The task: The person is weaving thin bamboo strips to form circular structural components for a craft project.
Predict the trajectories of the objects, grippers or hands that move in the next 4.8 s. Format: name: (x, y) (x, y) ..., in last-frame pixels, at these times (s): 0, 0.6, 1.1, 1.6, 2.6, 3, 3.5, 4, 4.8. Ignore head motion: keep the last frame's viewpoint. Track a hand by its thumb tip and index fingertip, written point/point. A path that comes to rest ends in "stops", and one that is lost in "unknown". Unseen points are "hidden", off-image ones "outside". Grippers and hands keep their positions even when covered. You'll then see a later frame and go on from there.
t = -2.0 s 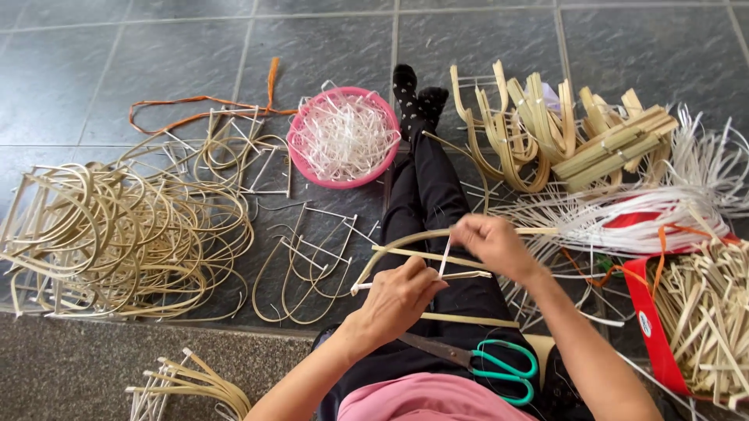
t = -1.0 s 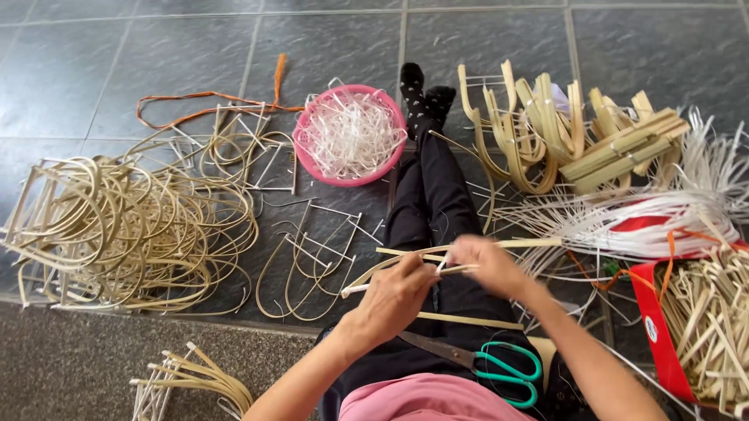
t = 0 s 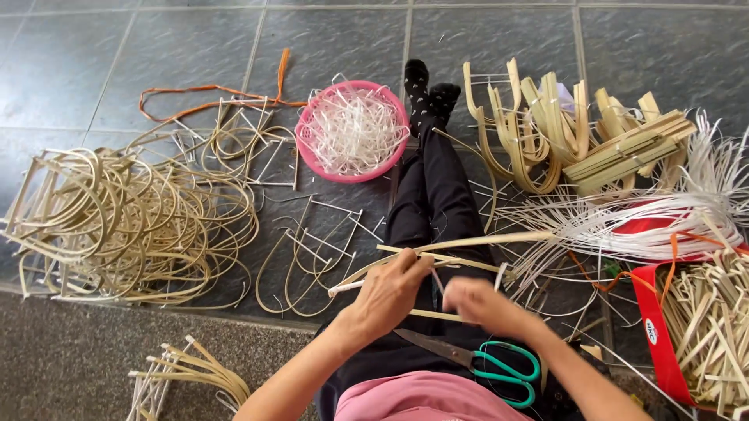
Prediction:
curved bamboo frame with white-wrapped crossbar: (412, 250) (404, 232) (402, 231) (398, 235) (406, 245) (406, 247) (407, 247) (418, 251) (427, 245)
white plastic binding strip: (440, 284) (447, 283) (451, 262) (452, 258) (453, 307) (452, 302) (456, 319) (482, 332) (577, 351)
left hand: (422, 278)/(432, 264) (426, 283)/(436, 266) (428, 286)/(437, 274) (439, 291)/(440, 280) (438, 280)/(443, 274) (442, 289)/(448, 279) (444, 303)/(447, 293) (451, 294)/(458, 300) (496, 237)/(495, 217)
right hand: (451, 290)/(452, 303) (458, 296)/(458, 315) (460, 262)/(456, 284) (465, 245)/(461, 267) (466, 330)/(462, 343) (458, 319)/(451, 315) (466, 322)/(474, 346) (477, 311)/(470, 296) (540, 292)/(538, 283)

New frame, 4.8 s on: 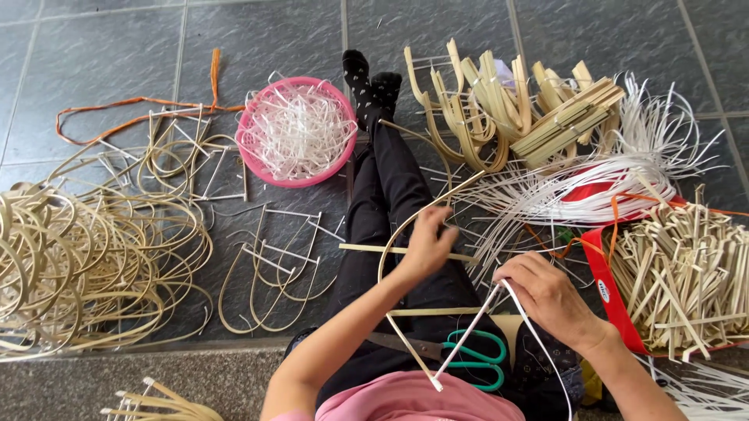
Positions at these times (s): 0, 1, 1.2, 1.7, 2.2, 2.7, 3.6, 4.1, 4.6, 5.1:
curved bamboo frame with white-wrapped crossbar: (389, 248) (296, 340) (288, 351) (288, 353) (283, 352) (284, 356) stops
white plastic binding strip: (536, 337) (484, 339) (483, 339) (467, 256) (457, 256) (464, 282) (466, 271) (468, 372) (481, 278) (490, 295)
left hand: (456, 232)/(454, 212) (425, 287)/(433, 277) (430, 304)/(435, 290) (456, 330)/(439, 310) (450, 333)/(437, 316) (452, 342)/(439, 323) (437, 341)/(451, 323) (426, 339)/(452, 317) (433, 340)/(453, 318) (424, 321)/(439, 304)
right hand: (499, 283)/(496, 275) (451, 304)/(449, 296) (446, 304)/(446, 294) (448, 296)/(446, 296) (445, 297)/(443, 299) (448, 299)/(448, 301) (457, 292)/(464, 305) (470, 365)/(471, 384) (466, 257)/(462, 286) (470, 278)/(474, 299)

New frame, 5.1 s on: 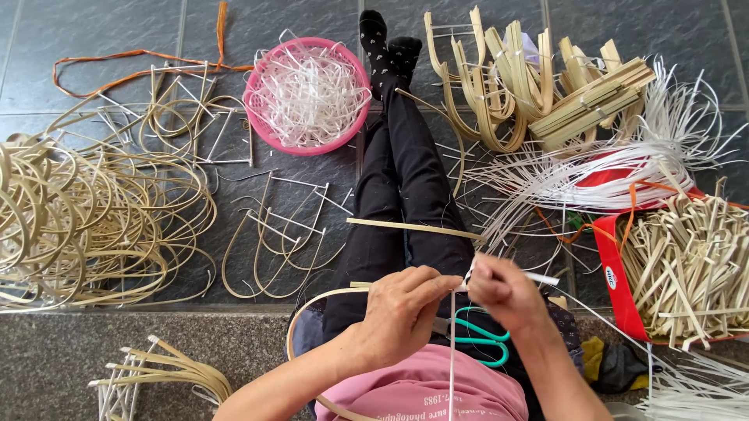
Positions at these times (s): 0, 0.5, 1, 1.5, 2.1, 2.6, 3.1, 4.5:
curved bamboo frame with white-wrapped crossbar: (291, 333) (320, 338) (324, 342) (313, 341) (302, 346) (299, 357) (330, 373) (440, 375)
white plastic binding strip: (503, 274) (477, 267) (454, 264) (450, 268) (453, 267) (446, 271) (457, 261) (401, 253)
left hand: (440, 299)/(459, 282) (422, 251)/(430, 238) (438, 269)/(449, 254) (425, 253)/(431, 241) (438, 268)/(445, 258) (440, 277)/(449, 269) (435, 269)/(449, 257) (453, 325)/(476, 315)
right hand: (484, 256)/(487, 278) (519, 262)/(520, 243) (456, 270)/(454, 263) (468, 295)/(467, 288) (458, 271)/(461, 262) (450, 276)/(447, 263) (465, 272)/(457, 257) (408, 259)/(415, 250)

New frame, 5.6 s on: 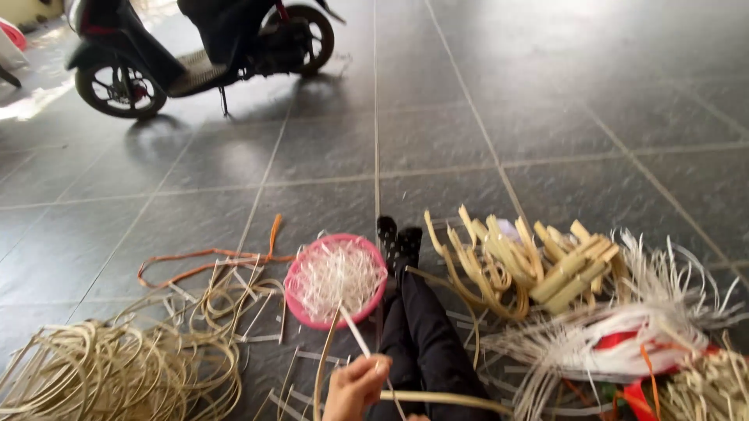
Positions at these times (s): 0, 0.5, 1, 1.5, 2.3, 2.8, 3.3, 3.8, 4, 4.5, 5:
curved bamboo frame with white-wrapped crossbar: (331, 345) (311, 335) (336, 332) (372, 328) (300, 364) outside stops
white plastic binding strip: (398, 403) (408, 393) (419, 382) (431, 370) (385, 318) hidden hidden hidden hidden hidden hidden
U-shaped bamboo strip: (445, 399) (445, 399) (445, 399) (445, 399) (445, 399) (422, 382) (456, 414) outside outside (371, 380) (385, 381)
left hand: (378, 363)/(385, 362) (325, 353)/(323, 334) unknown

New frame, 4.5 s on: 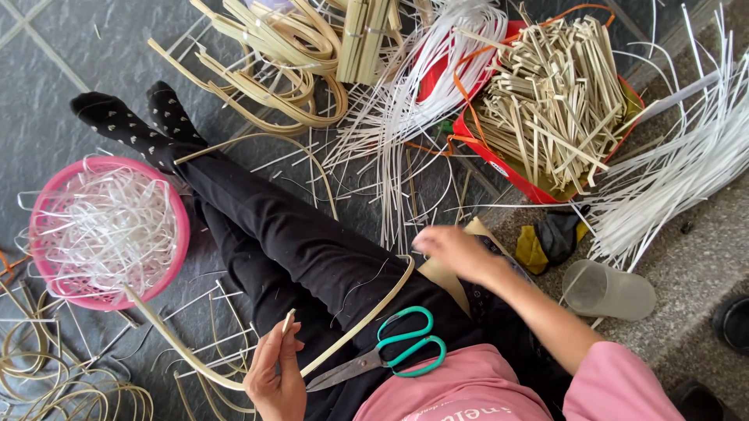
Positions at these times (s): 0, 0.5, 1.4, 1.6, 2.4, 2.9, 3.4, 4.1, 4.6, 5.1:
U-shaped bamboo strip: (228, 380) (251, 346) (251, 342) (250, 345) (251, 332) (255, 356) (261, 354) (252, 352) (250, 346) (253, 344)
small bunch of short bamboo sticks: (461, 201) (461, 201) (461, 192) (460, 194) (444, 194) (423, 199) (453, 247) (559, 106) (576, 99) (576, 99)
left hand: (291, 333)/(287, 315) (307, 318)/(305, 303) (301, 318)/(299, 303) (298, 321)/(296, 306) (301, 312)/(298, 297) (311, 313)/(308, 301) (314, 317)/(311, 304) (303, 326)/(301, 314) stops
right hand: (419, 245)/(417, 244) (465, 192)/(470, 191) (462, 203)/(463, 208) (461, 208)/(470, 214) (432, 193)/(435, 199) (416, 199)/(423, 203) (447, 249)/(444, 253) (576, 137)/(576, 135) (515, 162)/(513, 159) (518, 151)/(520, 151)

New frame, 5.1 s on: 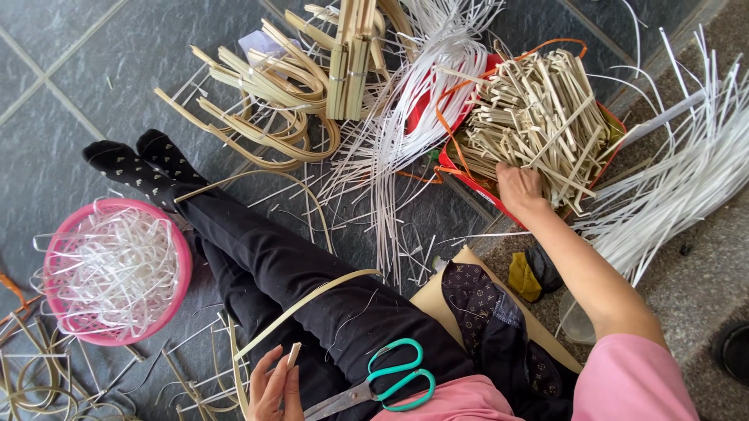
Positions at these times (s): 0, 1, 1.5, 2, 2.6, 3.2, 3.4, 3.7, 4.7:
U-shaped bamboo strip: (242, 398) (223, 412) (236, 386) outside outside outside outside outside (198, 404)
short bamboo stick with bent ends: hidden (513, 163) (369, 262) (304, 381) (230, 407) (223, 404) (214, 409) outside (274, 353)
left hand: (292, 369)/(288, 358) (274, 378)/(271, 368) (324, 365)/(320, 352) (281, 408)/(276, 403) outside/(245, 416) outside outside outside (277, 362)/(270, 354)
right hand: (504, 182)/(506, 182) (507, 176)/(509, 171) (382, 257)/(370, 255) (299, 362)/(289, 367) (282, 392)/(277, 385) (278, 413)/(269, 402) (280, 407)/(272, 399) outside (409, 224)/(412, 221)

